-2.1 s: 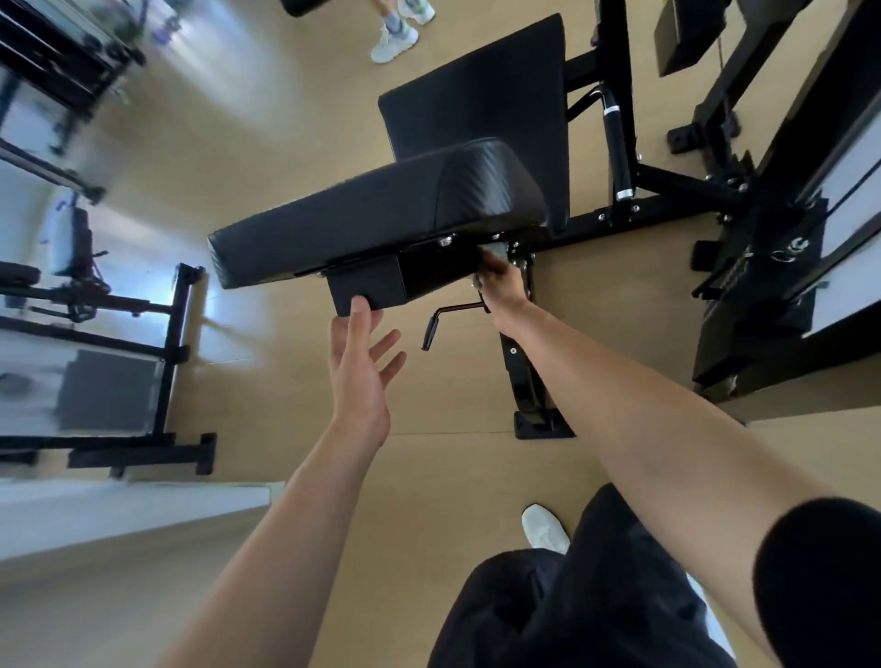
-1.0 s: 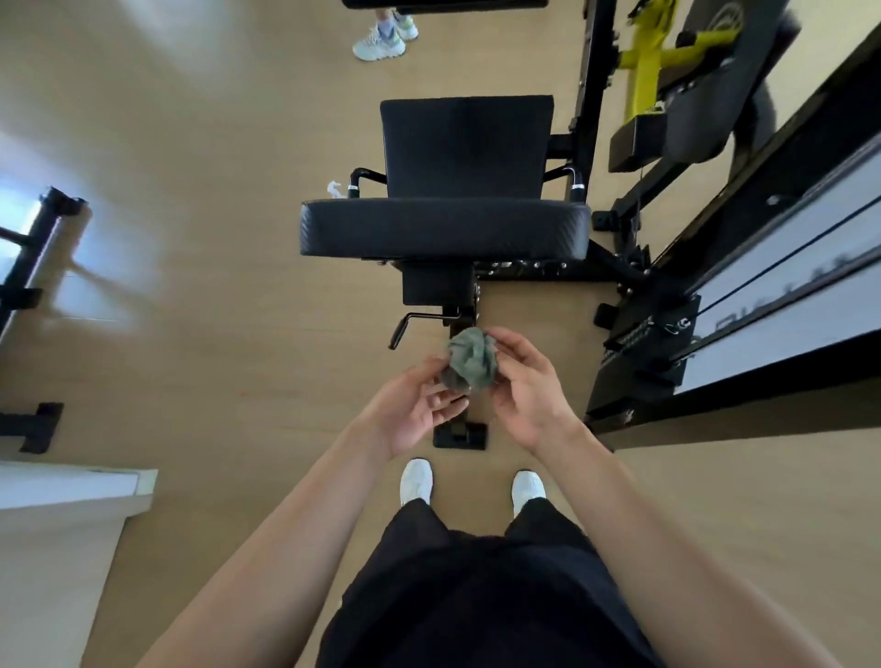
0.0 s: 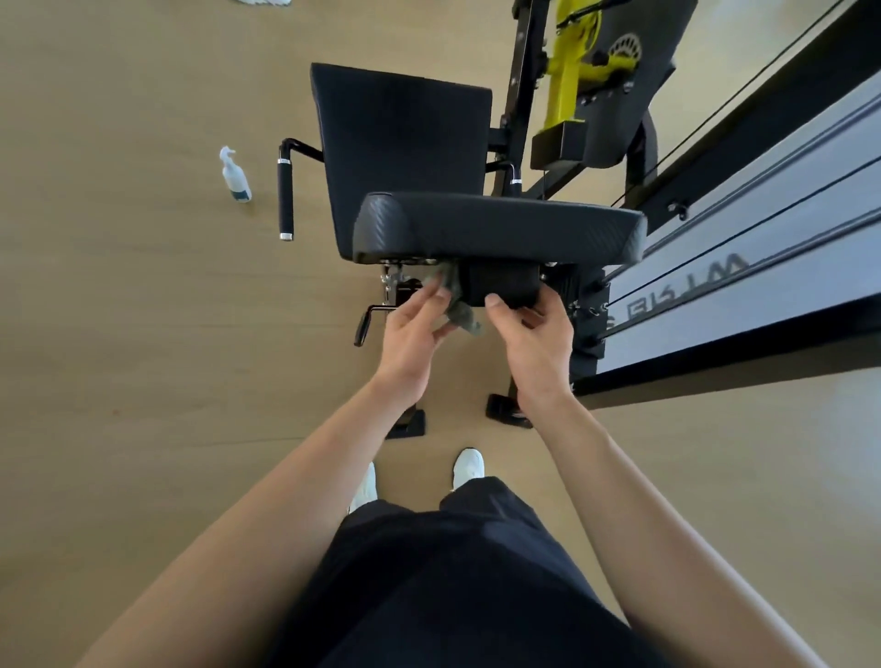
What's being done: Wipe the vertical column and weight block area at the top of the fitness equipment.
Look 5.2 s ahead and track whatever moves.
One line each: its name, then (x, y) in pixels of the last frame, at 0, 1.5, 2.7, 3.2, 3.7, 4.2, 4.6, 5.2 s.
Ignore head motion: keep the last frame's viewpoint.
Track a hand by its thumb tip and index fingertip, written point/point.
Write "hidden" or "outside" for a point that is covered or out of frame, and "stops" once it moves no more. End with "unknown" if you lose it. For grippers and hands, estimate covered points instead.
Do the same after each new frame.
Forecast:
small gray-green cleaning cloth: (453, 296) (453, 324) (475, 367) (471, 354) (466, 369) (494, 300) (484, 320) (465, 307)
left hand: (442, 293)/(460, 285) (442, 325)/(455, 312) (453, 319)/(460, 345) (467, 377)/(469, 349) (443, 353)/(456, 345) (455, 280)/(449, 282) (458, 319)/(455, 295) (459, 303)/(441, 289)
right hand: (490, 296)/(511, 286) (463, 301)/(511, 284) (498, 377)/(517, 344) (468, 377)/(460, 361) (514, 360)/(509, 357) (526, 309)/(539, 289) (511, 314)/(526, 289) (484, 300)/(488, 270)

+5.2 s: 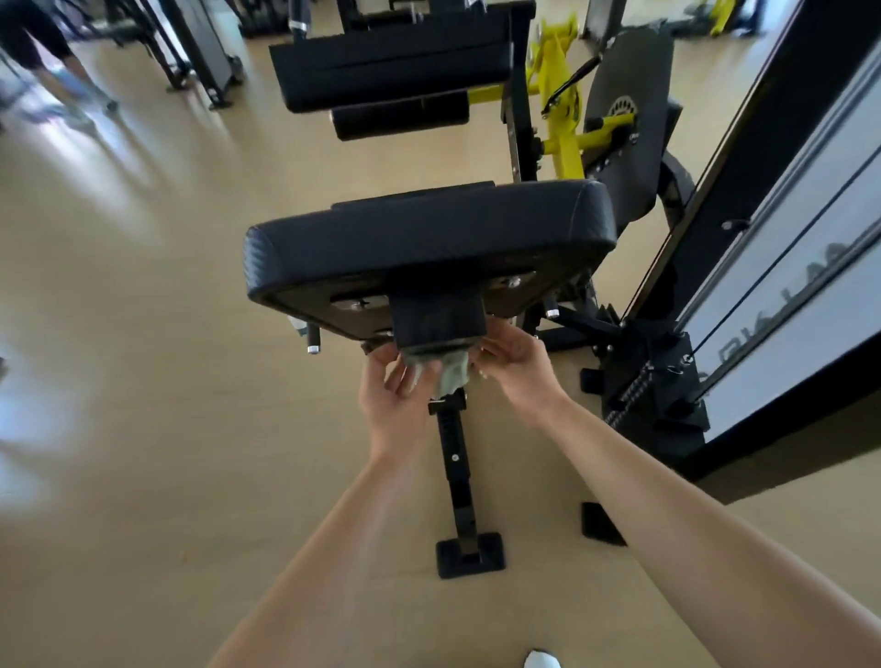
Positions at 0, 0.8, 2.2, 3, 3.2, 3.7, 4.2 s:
small gray-green cleaning cloth: (449, 369) (443, 372) (450, 416) (446, 436) (452, 451) (460, 507) (471, 555)
left hand: (435, 364)/(410, 350) (431, 360)/(416, 354) (424, 421)/(429, 420) (435, 425)/(429, 424) (441, 449)/(437, 447) (457, 516)/(449, 514) (460, 550)/(455, 553)
right hand: (474, 358)/(472, 322) (452, 361)/(464, 332) (471, 412)/(468, 402) (461, 435)/(457, 432) (468, 452)/(463, 448) (472, 508)/(469, 503) (481, 555)/(481, 548)

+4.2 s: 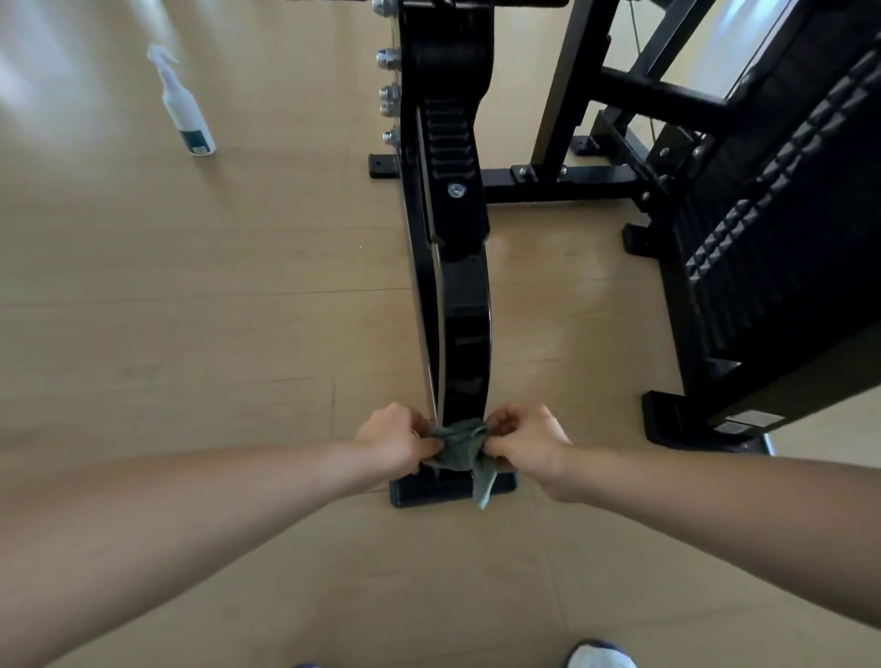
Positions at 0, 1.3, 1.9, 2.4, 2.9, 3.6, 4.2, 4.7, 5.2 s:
small gray-green cleaning cloth: (464, 449) (481, 341) (503, 277) (497, 383) (502, 267) (483, 426) (502, 318) (496, 384) (513, 365)
left hand: (441, 441)/(431, 445) (462, 360)/(455, 302) (467, 351)/(463, 299) (465, 357)/(469, 294) (466, 358)/(463, 289) (461, 373)/(456, 296) (465, 376)/(463, 296) (467, 375)/(463, 295) (479, 336)/(462, 311)
right hand: (486, 449)/(487, 436) (491, 326)/(492, 299) (497, 259)/(497, 244) (499, 371)/(477, 348) (503, 270)/(496, 243) (487, 434)/(472, 416) (501, 307)/(483, 295) (491, 388)/(475, 371) (499, 351)/(491, 346)

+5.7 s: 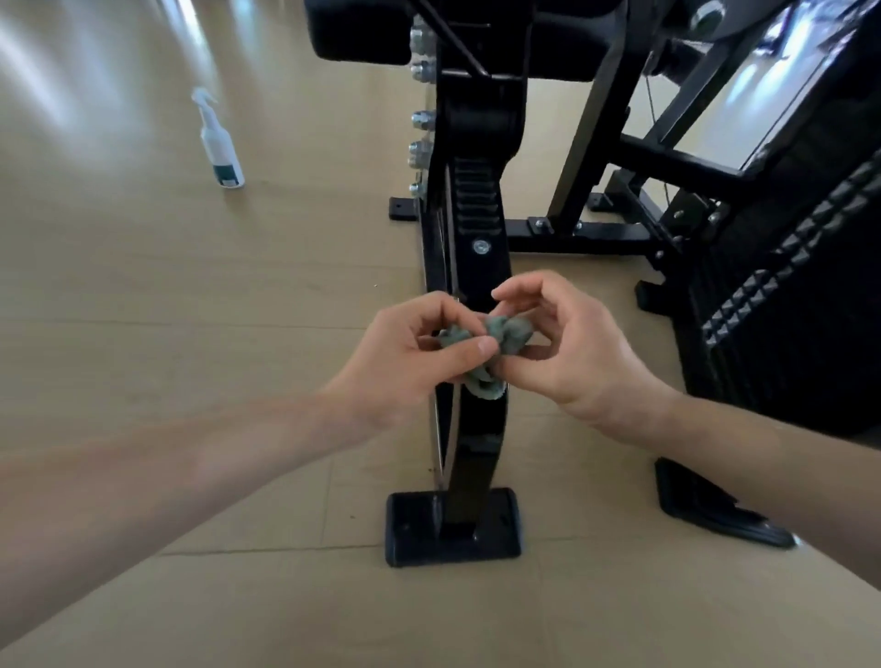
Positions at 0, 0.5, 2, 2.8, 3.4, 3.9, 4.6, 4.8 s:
small gray-green cleaning cloth: (490, 348) (441, 353) (437, 350) (448, 352) (446, 367) (442, 353) (440, 434) (455, 396)
left hand: (495, 342)/(484, 337) (443, 342)/(443, 335) (441, 337)/(446, 321) (450, 341)/(464, 331) (442, 362)/(458, 350) (436, 349)/(459, 338) (440, 429)/(464, 429) (461, 398)/(471, 384)
right hand: (488, 367)/(495, 301) (469, 343)/(469, 335) (480, 358)/(470, 376) (462, 354)/(473, 352) (448, 361)/(480, 367) (454, 368)/(501, 379) (450, 358)/(479, 352) (450, 356)/(512, 345)

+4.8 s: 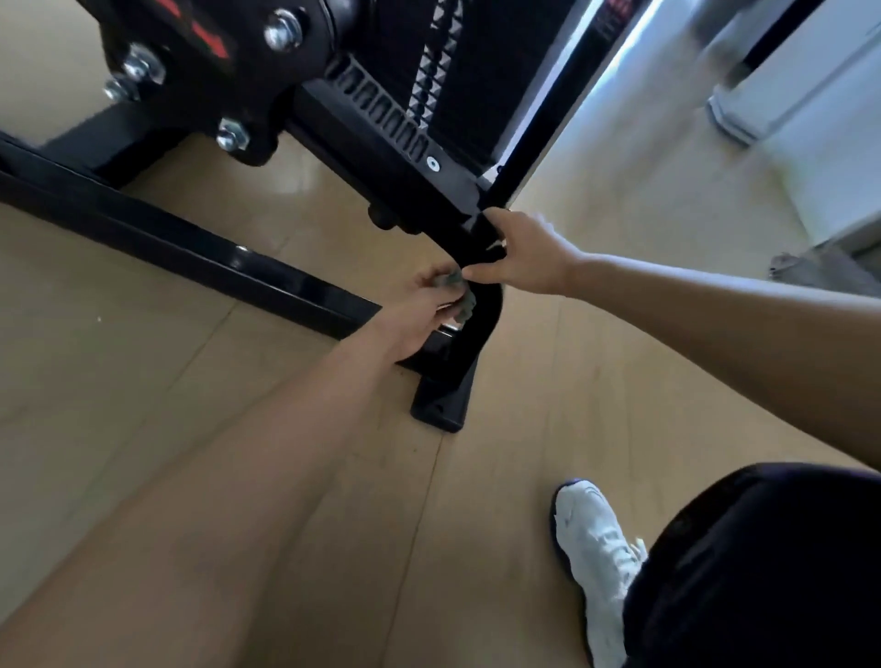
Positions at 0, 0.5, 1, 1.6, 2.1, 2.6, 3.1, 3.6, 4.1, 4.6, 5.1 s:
small gray-green cleaning cloth: (456, 296) (450, 346) (464, 311) (436, 338) (356, 307) (361, 313) (386, 297) (390, 319) (408, 329) (246, 268) (98, 203)
left hand: (460, 293)/(461, 277) (454, 354)/(455, 328) (466, 308)/(459, 283) (428, 361)/(443, 340) (352, 327)/(356, 305) (348, 308)/(350, 306) (354, 265)/(368, 261) (353, 309)/(368, 301) (379, 329)/(391, 320) (228, 271)/(238, 253) (93, 233)/(101, 205)
right hand: (461, 270)/(472, 226) (461, 270)/(473, 241) (458, 267)/(476, 234) (460, 268)/(480, 228) (470, 301)/(502, 295) (403, 336)/(442, 341) (416, 325)/(422, 300) (362, 339)/(371, 304) (391, 359)/(405, 331) (265, 292)/(262, 259) (154, 248)/(124, 194)

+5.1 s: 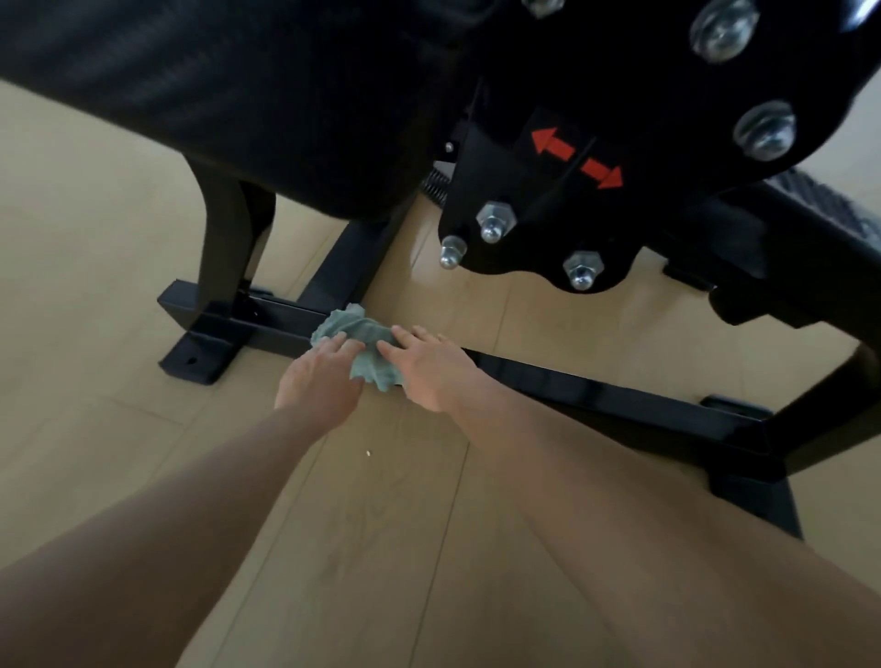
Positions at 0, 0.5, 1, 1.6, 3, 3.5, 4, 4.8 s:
small gray-green cleaning cloth: (359, 343) (473, 380) (579, 407) (698, 447) hidden hidden (517, 399) (526, 247)
left hand: (360, 373)/(359, 343) (455, 390)/(457, 351) (539, 396)/(549, 372) (687, 451)/(690, 450) unknown
right hand: (408, 375)/(378, 328) (515, 394)/(502, 371) (628, 424)/(611, 410) (715, 480)/(711, 463) (574, 427)/(596, 388) (564, 402)/(559, 361) (574, 413)/(566, 373) (837, 86)/(745, 149)

